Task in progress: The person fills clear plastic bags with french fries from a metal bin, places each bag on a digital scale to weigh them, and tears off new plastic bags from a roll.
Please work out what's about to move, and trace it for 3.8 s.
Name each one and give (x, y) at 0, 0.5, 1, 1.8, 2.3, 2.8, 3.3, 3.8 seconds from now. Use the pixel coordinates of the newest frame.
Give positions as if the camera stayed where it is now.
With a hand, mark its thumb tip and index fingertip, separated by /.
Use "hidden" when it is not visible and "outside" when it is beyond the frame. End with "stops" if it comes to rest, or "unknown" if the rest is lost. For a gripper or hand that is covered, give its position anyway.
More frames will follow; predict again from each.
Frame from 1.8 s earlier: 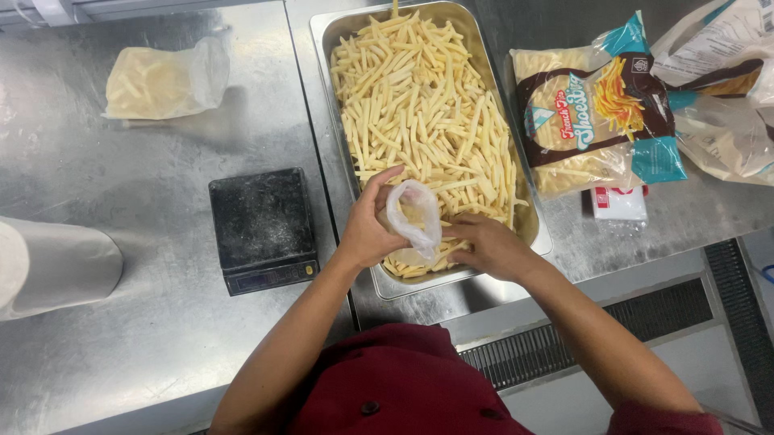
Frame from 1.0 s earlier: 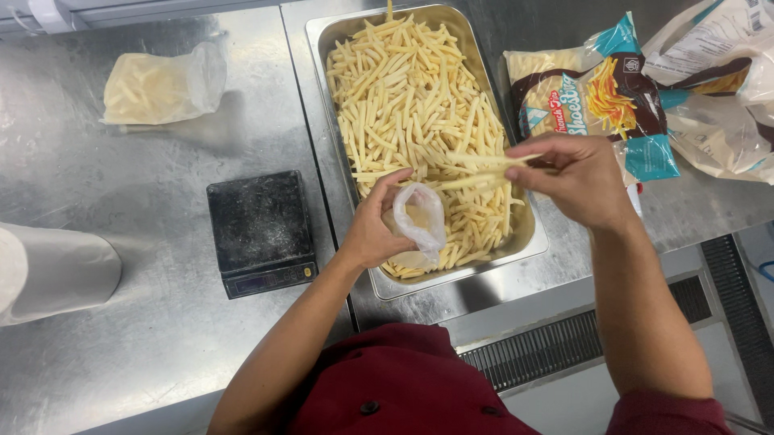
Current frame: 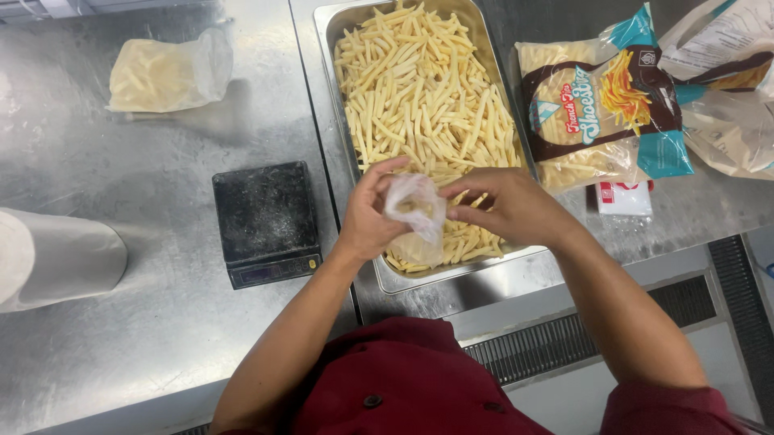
clear plastic bag of fries: (414, 221) (409, 215) (405, 217) (411, 223) (431, 232) (419, 224) stops
handful of french fries: hidden hidden (447, 232) (509, 184) (461, 226) hidden hidden hidden
handful of french fries: hidden hidden hidden hidden hidden (472, 180) (466, 179) (497, 164)
left hand: (429, 225)/(410, 159) (416, 206)/(400, 146) (411, 202)/(390, 143) (427, 233)/(406, 153) (448, 247)/(440, 170) (427, 228)/(412, 161) stops
right hand: (457, 208)/(454, 191) (448, 250)/(442, 222) (444, 263)/(445, 238) (487, 203)/(488, 195) (457, 240)/(448, 231) (466, 199)/(478, 170) (465, 193)/(473, 166) (491, 164)/(495, 152)

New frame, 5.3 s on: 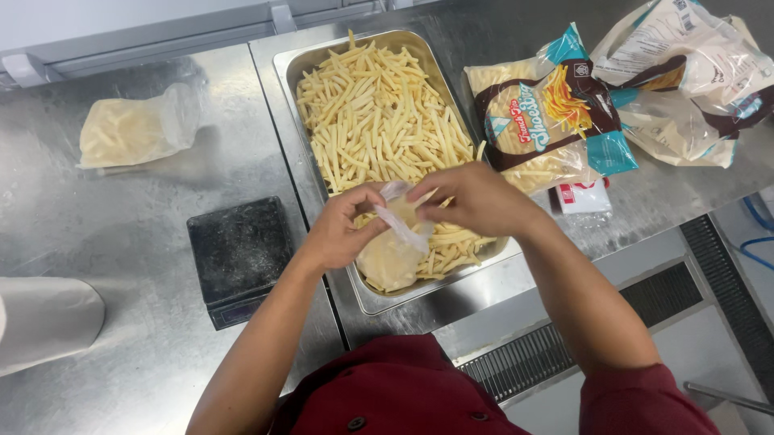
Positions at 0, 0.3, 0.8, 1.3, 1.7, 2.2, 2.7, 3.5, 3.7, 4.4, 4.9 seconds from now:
clear plastic bag of fries: (392, 242) (396, 238) (403, 238) (352, 222) (233, 227) (223, 242) (219, 244) (237, 232) (317, 199) (390, 242) (393, 239)
handful of french fries: hidden (452, 236) (470, 202) hidden hidden hidden hidden hidden hidden hidden hidden
handful of french fries: hidden hidden hidden hidden hidden hidden (383, 283) (395, 282) (416, 263) (460, 188) (409, 188)
left hand: (393, 221)/(386, 212) (373, 233)/(375, 219) (387, 244)/(392, 234) (339, 231)/(335, 210) (214, 214)/(227, 214) (187, 244)/(154, 239) (142, 254)/(116, 235) (210, 220)/(212, 209) (297, 218)/(298, 198) (363, 238)/(363, 226) (377, 244)/(376, 224)
right hand: (428, 237)/(409, 208) (457, 250)/(448, 223) (469, 212)/(463, 193) (382, 235)/(375, 214) (311, 218)/(308, 150) (366, 291)/(360, 269) (383, 284)/(375, 279) (397, 308)/(393, 285) (414, 277)/(416, 268) (473, 193)/(469, 183) (431, 202)/(428, 191)

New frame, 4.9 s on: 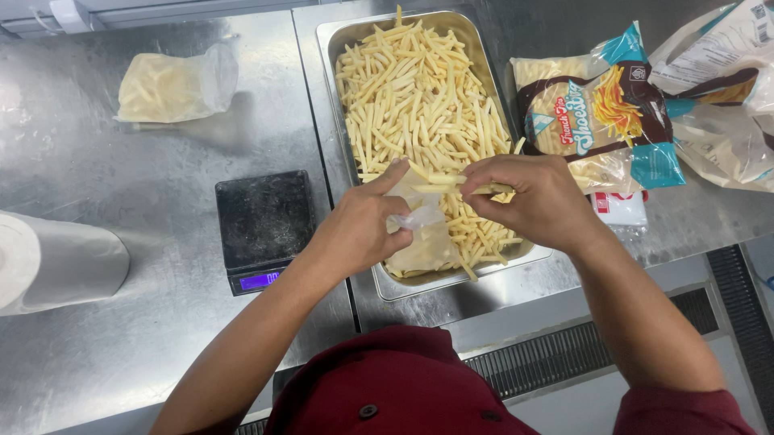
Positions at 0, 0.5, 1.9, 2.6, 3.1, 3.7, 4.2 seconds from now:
clear plastic bag of fries: (421, 232) (434, 249) (323, 177) (223, 205) (221, 211) (229, 195) (446, 211)
handful of french fries: (447, 182) (456, 223) hidden hidden hidden hidden hidden
handful of french fries: hidden hidden hidden (479, 229) (498, 220) (509, 196) (531, 176)
left hand: (405, 235)/(406, 216) (428, 253)/(431, 241) (299, 185)/(297, 167) (189, 219)/(154, 219) (119, 230)/(83, 224) (205, 189)/(198, 188) (416, 234)/(420, 222)
right hand: (468, 199)/(467, 187) (454, 241)/(445, 230) (471, 235)/(496, 220) (469, 257)/(473, 217) (492, 229)/(494, 210) (515, 201)/(518, 190) (554, 182)/(554, 163)

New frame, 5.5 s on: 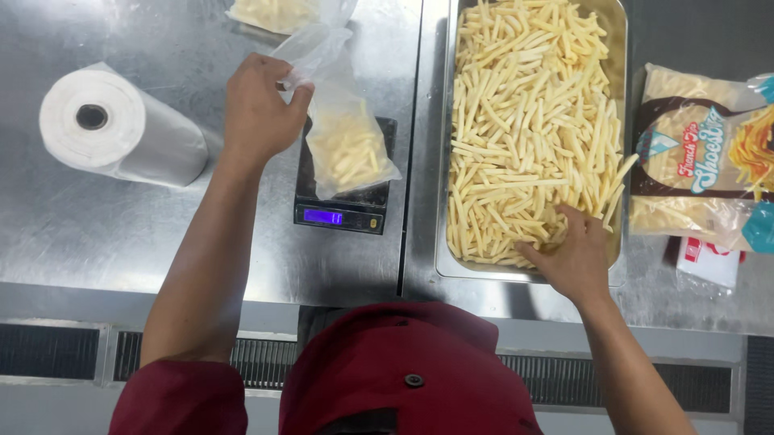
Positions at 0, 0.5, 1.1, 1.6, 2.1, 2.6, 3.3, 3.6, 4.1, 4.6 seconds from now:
clear plastic bag of fries: (342, 130) (337, 119) (336, 120) (505, 131) (540, 199) (499, 196) (344, 128) (331, 133) (323, 133) (323, 133)
handful of french fries: hidden (564, 227) (596, 217) (679, 144) (555, 190) hidden hidden hidden hidden hidden
left hand: (308, 82)/(292, 67) (269, 71)/(241, 17) (286, 59)/(282, 29) (454, 179)/(456, 174) (524, 221)/(544, 208) (498, 211)/(502, 155) (318, 102)/(317, 111) (308, 114)/(291, 145) (218, 98)/(209, 116) (224, 105)/(215, 86)
right hand: (518, 249)/(559, 207) (546, 235)/(560, 210) (589, 222)/(599, 209) (651, 157)/(663, 141) (547, 207)/(545, 190) (535, 202)/(524, 190) (566, 229)/(569, 213) (563, 232)/(572, 220) (566, 235)/(583, 227) (541, 251)/(573, 231)

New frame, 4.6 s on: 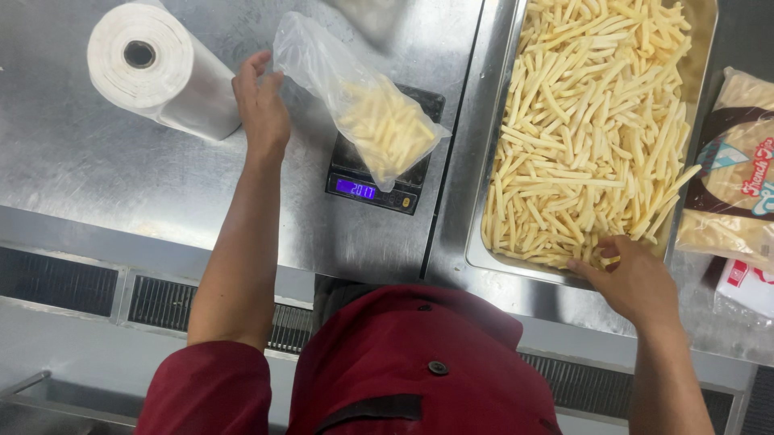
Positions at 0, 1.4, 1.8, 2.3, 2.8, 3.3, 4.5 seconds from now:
clear plastic bag of fries: (371, 111) (381, 84) (358, 86) (323, 101) outside outside outside
white roll of plastic bags: (160, 71) (160, 71) (160, 71) (160, 71) (160, 71) (160, 71) (137, 123)
left hand: (276, 71)/(268, 51) (397, 180)/(401, 79) (351, 129)/(336, 69) (331, 126)/(348, 102) (141, 231)/(188, 193) (115, 207)/(146, 163) (188, 123)/(158, 119)
right hand: (573, 264)/(607, 248) (364, 41)/(426, 46) (378, 93)/(388, 51) (340, 76)/(334, 57) outside outside (326, 37)/(335, 38)

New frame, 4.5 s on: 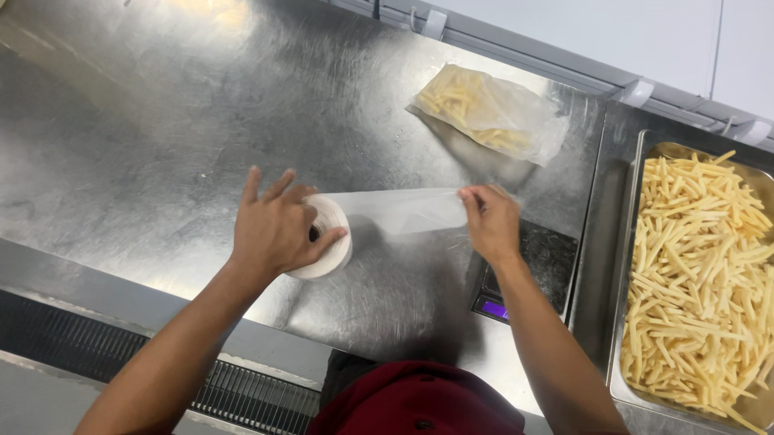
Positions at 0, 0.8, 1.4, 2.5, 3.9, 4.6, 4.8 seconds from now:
empty clear plastic bag: (405, 210) (428, 202) (420, 219) (428, 239) (633, 345) (663, 362) (638, 345)
white roll of plastic bags: (314, 237) (307, 261) (307, 260) (264, 205) stops
left hand: (353, 243)/(308, 229) (333, 228)/(323, 213) (338, 218)/(335, 221) (430, 218)/(432, 219) (638, 366)/(633, 312) (686, 406)/(705, 365) (630, 373)/(638, 318)
right hand: (462, 192)/(464, 192) (361, 205)/(365, 204) (407, 213)/(411, 217) (470, 282)/(475, 230) (676, 351)/(664, 330) (646, 351)/(618, 351) (675, 352)/(658, 337)

